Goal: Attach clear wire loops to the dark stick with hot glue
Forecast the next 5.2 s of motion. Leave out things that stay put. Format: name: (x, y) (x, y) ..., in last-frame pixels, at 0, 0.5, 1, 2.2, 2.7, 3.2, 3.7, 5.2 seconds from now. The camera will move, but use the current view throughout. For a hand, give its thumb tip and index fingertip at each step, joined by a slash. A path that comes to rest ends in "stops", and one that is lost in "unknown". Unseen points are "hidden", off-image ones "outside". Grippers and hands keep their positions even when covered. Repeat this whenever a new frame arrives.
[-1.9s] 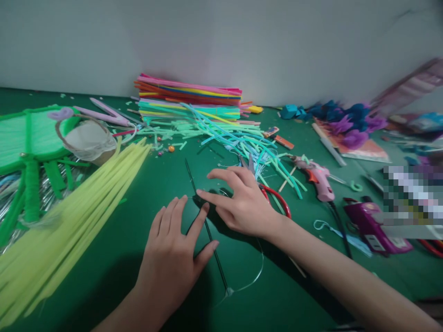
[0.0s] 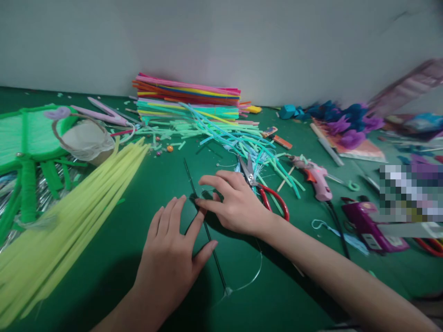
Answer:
right hand: (213, 198)/(198, 201) (213, 198)/(199, 202) (199, 200)/(201, 195) (195, 194)/(197, 188) (209, 198)/(195, 200) (204, 204)/(196, 199) (203, 205)/(202, 204) (209, 200)/(197, 202)

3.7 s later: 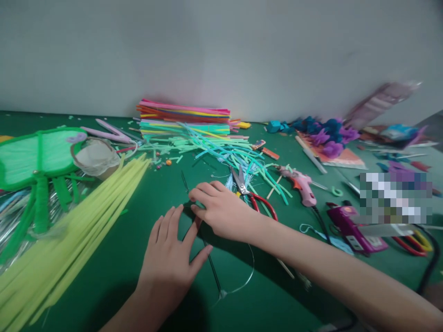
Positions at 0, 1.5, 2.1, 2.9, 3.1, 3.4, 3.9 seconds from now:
left hand: (204, 242)/(198, 219) (205, 242)/(200, 215) (204, 242)/(200, 215) (205, 242)/(201, 213) (205, 242)/(201, 213) (198, 235)/(194, 205) (164, 210)/(170, 204)
right hand: (198, 212)/(198, 212) (204, 208)/(193, 210) (203, 209)/(193, 208) (247, 195)/(236, 196) (248, 194)/(238, 196) (208, 196)/(204, 194) (198, 233)/(201, 235)

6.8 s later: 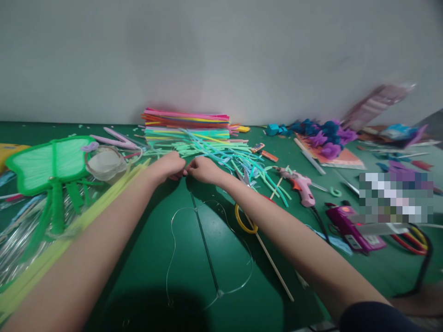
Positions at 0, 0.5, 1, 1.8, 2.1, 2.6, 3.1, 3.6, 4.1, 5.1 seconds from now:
dark green stick with clear wire loops: (204, 238) (204, 238) (204, 243) (176, 239) (176, 240) (173, 224) (163, 154) (220, 191) (158, 174) (176, 182)
right hand: (182, 172)/(185, 168) (185, 173)/(185, 175) (181, 184)/(188, 184) (188, 150)/(192, 160) (181, 157)/(187, 164) (215, 129)/(213, 137) (295, 146)/(285, 149) (245, 195)/(241, 194) (200, 234)/(194, 236) (200, 238)/(195, 241)

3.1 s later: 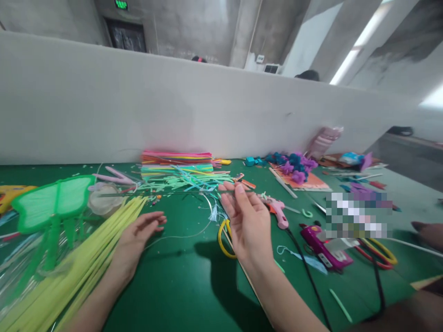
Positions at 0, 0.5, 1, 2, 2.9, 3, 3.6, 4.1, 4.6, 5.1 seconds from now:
dark green stick with clear wire loops: (156, 192) (197, 217) (151, 206) (165, 211) (164, 210) (164, 209) (170, 209) (177, 218) (189, 228) (191, 231)
left hand: (161, 220)/(161, 213) (187, 219)/(181, 203) (172, 231)/(167, 231) (176, 236)/(173, 227) (165, 234)/(168, 229) (165, 235)/(168, 229) (171, 235)/(172, 230) (177, 240)/(176, 239) (188, 245)/(188, 247) (188, 245)/(189, 247)
right hand: (238, 183)/(236, 184) (213, 219)/(214, 218) (181, 254)/(178, 258) (182, 258)/(180, 264) (180, 260)/(178, 265) (180, 260)/(178, 266) (179, 259)/(176, 269) (201, 235)/(198, 235) (185, 239)/(187, 234) (184, 238)/(188, 239)

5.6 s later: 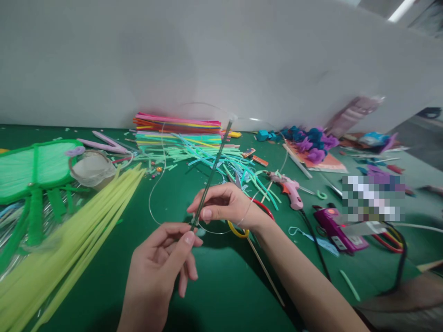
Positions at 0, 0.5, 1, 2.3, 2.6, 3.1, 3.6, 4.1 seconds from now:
dark green stick with clear wire loops: (201, 206) (198, 200) (213, 208) (196, 192) (191, 193) (193, 195) (190, 201) (198, 201)
left hand: (199, 230)/(193, 232) (193, 229)/(192, 243) (204, 236)/(195, 252) (190, 229)/(187, 247) (188, 226)/(188, 239) (193, 228)/(192, 235) (193, 228)/(190, 232) (197, 232)/(194, 238)
right hand: (198, 214)/(194, 213) (194, 221)/(189, 218) (204, 229)/(201, 224) (194, 230)/(193, 210) (188, 230)/(191, 214) (193, 221)/(193, 215) (195, 224)/(192, 214) (193, 225)/(197, 223)

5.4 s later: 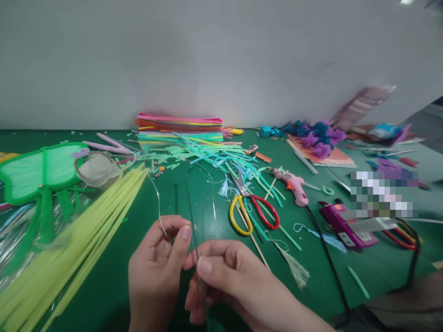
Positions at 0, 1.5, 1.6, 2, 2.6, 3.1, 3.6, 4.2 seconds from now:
dark green stick with clear wire loops: (195, 242) (184, 212) (184, 210) (182, 211) (186, 200) (183, 194) (173, 193) (171, 197)
left hand: (190, 223)/(185, 226) (188, 232)/(191, 240) (188, 231)/(192, 235) (189, 229)/(195, 231) (196, 235)/(192, 240) (194, 236)/(194, 237) (198, 239)/(196, 246) (198, 241)/(194, 244)
right hand: (200, 260)/(190, 272) (188, 276)/(197, 267) (189, 283)/(197, 269) (189, 274)/(197, 268) (198, 259)/(200, 263) (202, 255)/(202, 262) (202, 261)/(202, 266) (204, 259)/(202, 269)

